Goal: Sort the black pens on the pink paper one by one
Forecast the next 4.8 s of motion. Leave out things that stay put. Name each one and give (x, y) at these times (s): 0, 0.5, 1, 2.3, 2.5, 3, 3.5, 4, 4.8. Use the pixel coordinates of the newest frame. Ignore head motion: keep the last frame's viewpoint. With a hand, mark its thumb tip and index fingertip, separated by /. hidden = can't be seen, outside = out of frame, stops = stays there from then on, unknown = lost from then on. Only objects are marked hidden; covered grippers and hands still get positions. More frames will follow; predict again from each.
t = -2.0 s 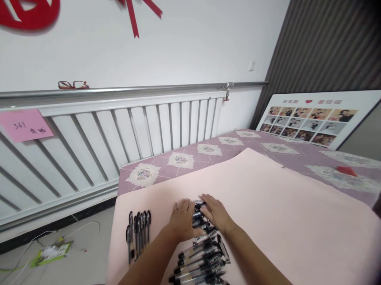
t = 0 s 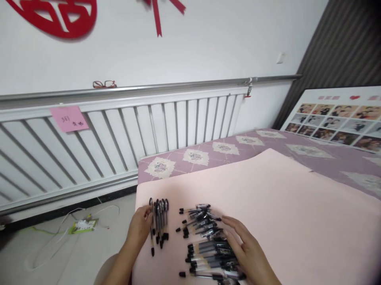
black gel pen: (151, 236) (148, 235) (142, 234) outside outside outside outside outside outside
left hand: (151, 212)/(154, 208) (149, 219)/(148, 210) (148, 212)/(146, 209) outside outside (160, 276)/(161, 272) outside outside outside

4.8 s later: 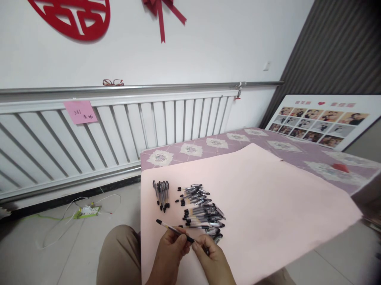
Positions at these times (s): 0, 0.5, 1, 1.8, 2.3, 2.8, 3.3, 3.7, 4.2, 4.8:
black gel pen: (176, 231) (176, 231) (177, 232) (180, 232) (189, 249) (185, 263) (190, 259) (192, 259) stops
left hand: (187, 233)/(184, 233) (187, 234)/(184, 233) (187, 235)/(184, 233) (186, 233)/(182, 225) (190, 255)/(193, 243) (199, 263)/(202, 261) (204, 259)/(208, 256) (205, 257)/(209, 254) stops
right hand: (192, 240)/(196, 250) (192, 242)/(192, 242) (194, 238)/(194, 249) (195, 241)/(197, 247) (196, 252)/(196, 255) (206, 256)/(209, 268) (217, 256)/(211, 256) (219, 257)/(211, 252) (223, 245)/(218, 242) (228, 251)/(222, 243)

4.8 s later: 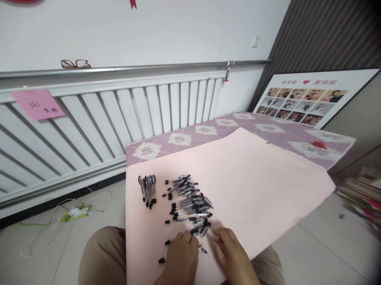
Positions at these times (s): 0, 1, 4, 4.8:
black gel pen: (181, 253) (188, 249) (183, 248) hidden
black gel pen: hidden hidden (181, 240) (173, 238)
left hand: (192, 247)/(197, 244) (187, 250)/(192, 247) (173, 251)/(178, 244) (181, 242)/(182, 239)
right hand: (215, 240)/(209, 232) (220, 269)/(205, 239) (193, 234)/(188, 228) (191, 244)/(184, 250)

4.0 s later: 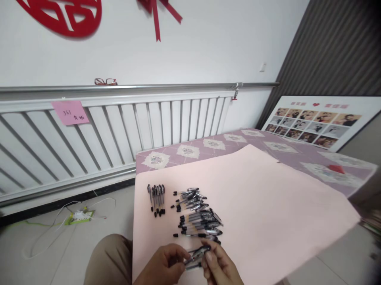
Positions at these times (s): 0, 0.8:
black gel pen: (192, 256) (184, 252)
left hand: (183, 267)/(188, 261) (193, 257)/(192, 255)
right hand: (205, 251)/(199, 245) (203, 261)/(195, 268)

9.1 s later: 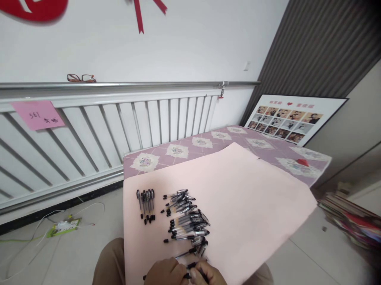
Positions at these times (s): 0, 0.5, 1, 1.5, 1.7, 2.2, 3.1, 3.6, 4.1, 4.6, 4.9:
black gel pen: hidden hidden (175, 274) (175, 269) (175, 270) (174, 270) (173, 270) (152, 258) (145, 253) stops

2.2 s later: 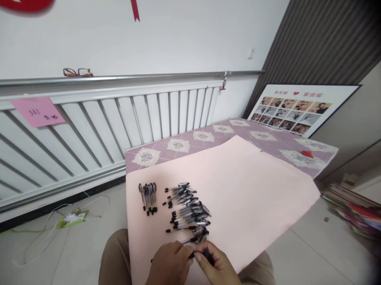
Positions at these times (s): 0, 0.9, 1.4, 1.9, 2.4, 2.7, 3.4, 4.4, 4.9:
black gel pen: (176, 257) (175, 258) (155, 246) (148, 242) (152, 242) (151, 242) (153, 244) stops
left hand: (184, 257)/(191, 251) (185, 258)/(192, 253) (159, 243)/(164, 246) (159, 236)/(161, 239) (164, 240)/(166, 240) (161, 242)/(163, 241) (164, 241)/(166, 240) (165, 242)/(168, 237) (165, 241)/(168, 237)
right hand: (196, 250)/(197, 257) (195, 250)/(194, 249) (191, 248)/(192, 249) (172, 234)/(169, 236) (173, 234)/(169, 236) (173, 235)/(169, 236) (175, 235)/(171, 236) (182, 231)/(175, 229) (177, 237)/(171, 237)

